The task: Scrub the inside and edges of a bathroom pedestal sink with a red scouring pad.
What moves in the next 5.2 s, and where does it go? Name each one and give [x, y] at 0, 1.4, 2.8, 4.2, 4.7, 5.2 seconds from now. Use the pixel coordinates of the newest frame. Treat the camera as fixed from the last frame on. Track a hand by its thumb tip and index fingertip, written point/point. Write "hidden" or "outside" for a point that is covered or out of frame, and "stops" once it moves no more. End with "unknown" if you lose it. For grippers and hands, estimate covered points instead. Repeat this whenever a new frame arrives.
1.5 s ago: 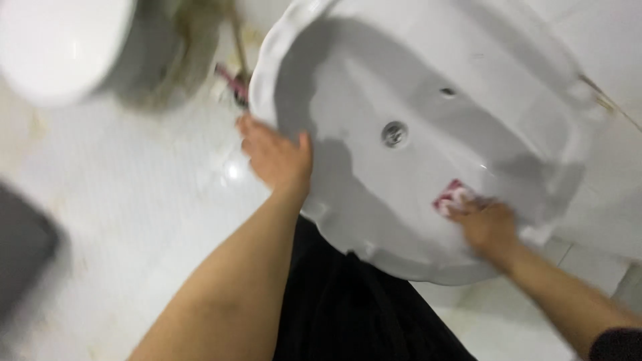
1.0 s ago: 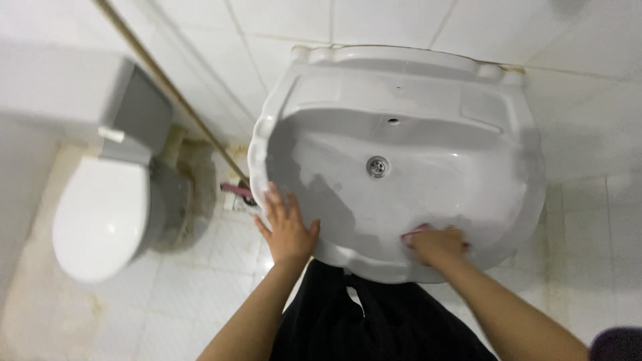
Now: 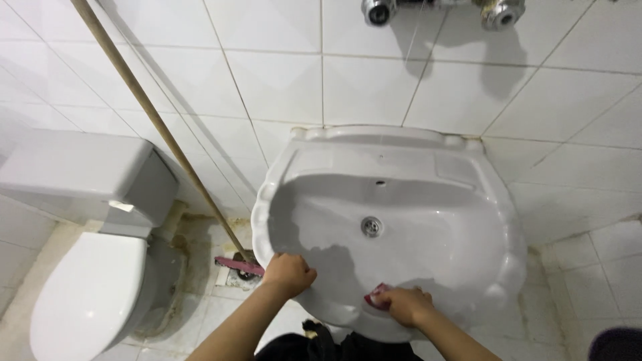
red scouring pad: [379, 297] [423, 290] [342, 256] [402, 263] [382, 259] [444, 228]
left hand: [313, 270]/[301, 280] [338, 256]/[330, 265] [328, 257]/[336, 244] [423, 283]/[411, 260] [373, 261]/[367, 251] [342, 260]/[302, 243]
right hand: [383, 299]/[375, 300] [441, 293]/[435, 286] [426, 278]/[428, 262] [421, 263]/[421, 252] [393, 273]/[389, 262] [453, 249]/[446, 223]

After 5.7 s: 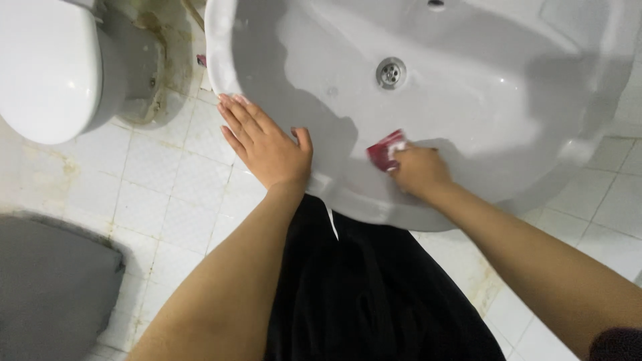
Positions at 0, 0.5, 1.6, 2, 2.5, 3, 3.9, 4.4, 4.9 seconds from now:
red scouring pad: [388, 151] [426, 166] [404, 161] [372, 165] [345, 150] [332, 124] [320, 133] [383, 163] [401, 169]
left hand: [294, 130]/[236, 95] [302, 130]/[245, 100] [285, 143]/[254, 109] [264, 118]/[251, 97] [263, 129]/[267, 116] [270, 118]/[265, 90] [312, 141]/[302, 125] [382, 174]/[372, 153] [501, 186]/[488, 174]
right hand: [395, 171]/[399, 163] [446, 168]/[428, 165] [413, 179]/[426, 170] [377, 180]/[392, 170] [345, 159]/[364, 148] [320, 75]/[324, 97] [430, 124]/[426, 135] [486, 128]/[472, 135] [541, 78]/[496, 82]

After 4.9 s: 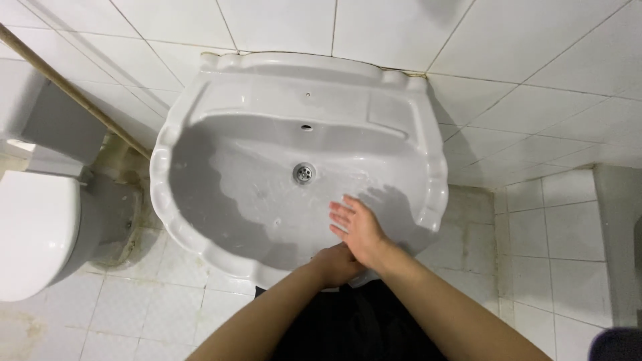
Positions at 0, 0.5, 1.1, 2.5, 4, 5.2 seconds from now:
red scouring pad: [286, 272] [295, 275] [117, 230] [193, 261] [306, 244] [332, 247]
left hand: [363, 265]/[362, 255] [298, 275]/[296, 270] [170, 257]/[170, 250] [190, 225]/[191, 212] [220, 240]/[213, 237] [232, 254]/[230, 259]
right hand: [348, 196]/[338, 197] [355, 213]/[349, 216] [353, 219]/[331, 225] [196, 253]/[206, 233] [311, 261]/[316, 245] [327, 258]/[344, 242]

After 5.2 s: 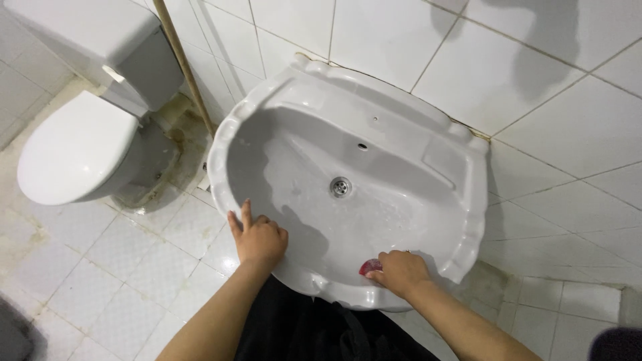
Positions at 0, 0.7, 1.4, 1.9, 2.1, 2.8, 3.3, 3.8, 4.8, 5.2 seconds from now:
red scouring pad: [372, 269] [333, 270] [266, 225] [310, 260] [341, 264] [359, 261] [411, 257] [375, 270] [334, 264] [267, 209]
left hand: [280, 228]/[272, 233] [244, 187]/[253, 193] [225, 191]/[228, 179] [217, 198]/[217, 185] [220, 199]/[215, 184] [255, 201]/[245, 183] [272, 214]/[264, 204] [303, 235]/[289, 237] [248, 170]/[251, 134] [248, 164]/[226, 167]
right hand: [365, 276]/[385, 269] [321, 265]/[348, 271] [265, 225]/[273, 225] [309, 263]/[304, 258] [337, 266]/[346, 262] [365, 264]/[362, 256] [413, 258]/[407, 254] [382, 274]/[376, 266] [331, 278]/[338, 255] [262, 215]/[271, 199]

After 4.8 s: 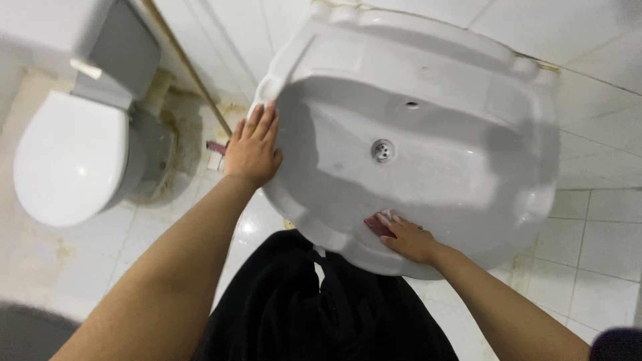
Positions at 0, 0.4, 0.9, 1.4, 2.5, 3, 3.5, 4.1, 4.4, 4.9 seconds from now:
red scouring pad: [381, 224] [304, 186] [288, 138] [294, 118] [316, 131] [337, 139] [392, 184] [372, 181] [417, 176] [417, 185]
left hand: [279, 151]/[273, 112] [277, 145]/[251, 152] [262, 137]/[245, 147] [263, 138]/[241, 142] [265, 142]/[248, 151] [268, 145]/[253, 153] [268, 148]/[255, 156] [273, 149]/[258, 158] stops
right hand: [383, 238]/[381, 214] [303, 194]/[304, 175] [287, 150]/[290, 131] [292, 130]/[295, 117] [306, 144]/[311, 129] [328, 150]/[334, 137] [379, 192]/[389, 184] [365, 192]/[373, 179] [403, 184]/[410, 175] [407, 199]/[411, 194]

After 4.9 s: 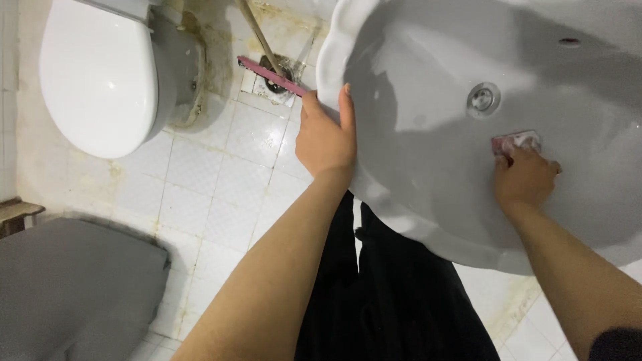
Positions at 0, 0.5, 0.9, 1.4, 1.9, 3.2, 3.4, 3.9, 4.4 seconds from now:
red scouring pad: [515, 145] [504, 178] [493, 177] [603, 139] [472, 148] outside outside outside outside
left hand: [347, 89]/[317, 96] [347, 87]/[315, 93] [342, 88]/[311, 94] [342, 85]/[311, 93] [342, 85]/[310, 93] [380, 145]/[329, 122] [396, 155]/[344, 134] [397, 156]/[348, 137] [400, 155]/[350, 136]
right hand: [498, 163]/[503, 155] [498, 192]/[493, 180] [483, 181]/[492, 177] [567, 167]/[567, 157] [455, 181]/[464, 139] outside outside outside outside

